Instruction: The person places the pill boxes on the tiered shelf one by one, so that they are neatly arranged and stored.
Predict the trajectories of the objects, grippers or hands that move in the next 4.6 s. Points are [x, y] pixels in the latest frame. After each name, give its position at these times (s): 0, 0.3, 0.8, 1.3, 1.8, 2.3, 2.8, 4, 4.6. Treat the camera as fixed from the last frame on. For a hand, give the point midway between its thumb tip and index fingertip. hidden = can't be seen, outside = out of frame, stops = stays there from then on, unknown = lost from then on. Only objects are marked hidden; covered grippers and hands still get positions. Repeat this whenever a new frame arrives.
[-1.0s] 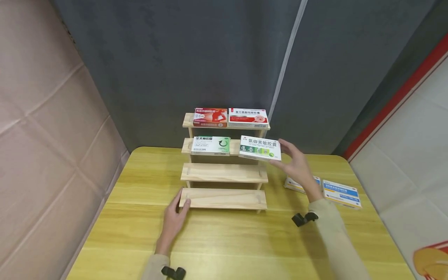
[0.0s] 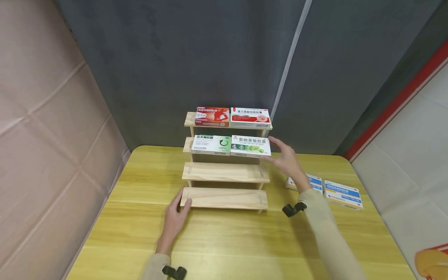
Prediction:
right hand: [265, 147] [263, 147] [262, 146] [273, 146] [286, 150] [297, 158] [306, 166] [310, 180] [307, 184]

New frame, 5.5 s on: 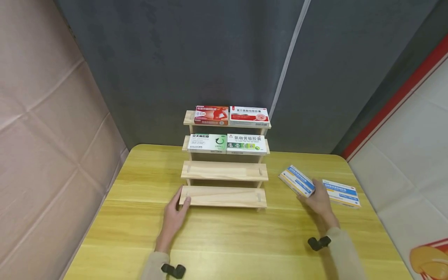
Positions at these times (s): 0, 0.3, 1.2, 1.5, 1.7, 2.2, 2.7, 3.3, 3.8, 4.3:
blue, white and yellow pill box: [298, 181] [298, 179] [303, 171] [303, 167] [302, 166] [301, 162] [298, 161] [286, 161] [273, 163] [256, 171]
right hand: [307, 189] [306, 187] [312, 181] [311, 179] [312, 178] [310, 175] [307, 174] [297, 175] [285, 177] [269, 182]

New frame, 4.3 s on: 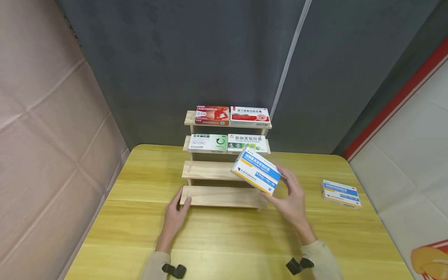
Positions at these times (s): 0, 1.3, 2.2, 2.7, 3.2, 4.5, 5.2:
blue, white and yellow pill box: [256, 171] [234, 179] [222, 175] [214, 172] [209, 169] stops
right hand: [270, 182] [248, 186] [234, 179] [226, 174] [220, 171] [231, 174] [253, 177]

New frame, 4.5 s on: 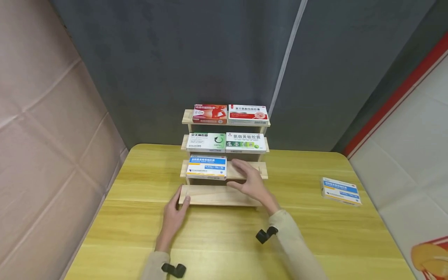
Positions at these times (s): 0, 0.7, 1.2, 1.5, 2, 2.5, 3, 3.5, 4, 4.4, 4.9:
blue, white and yellow pill box: [341, 191] [341, 191] [341, 191] [341, 191] [341, 191] [341, 191] [341, 191] [340, 190] [338, 188] [335, 188] [338, 181]
right hand: [229, 173] [251, 175] [275, 171] [295, 167] [323, 168] [341, 173] [347, 181] [345, 190] [345, 196] [350, 197] [352, 193]

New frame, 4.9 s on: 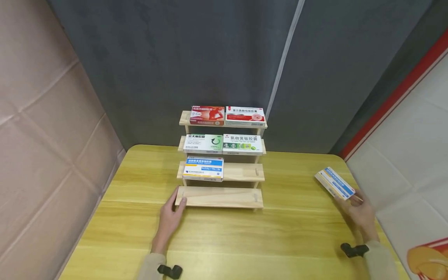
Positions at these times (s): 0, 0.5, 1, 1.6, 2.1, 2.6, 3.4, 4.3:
blue, white and yellow pill box: [335, 184] [335, 177] [333, 175] [325, 170] [316, 168] [306, 173] [281, 179] [262, 178]
right hand: [349, 196] [351, 188] [352, 184] [344, 179] [334, 179] [326, 183] [301, 186] [281, 181]

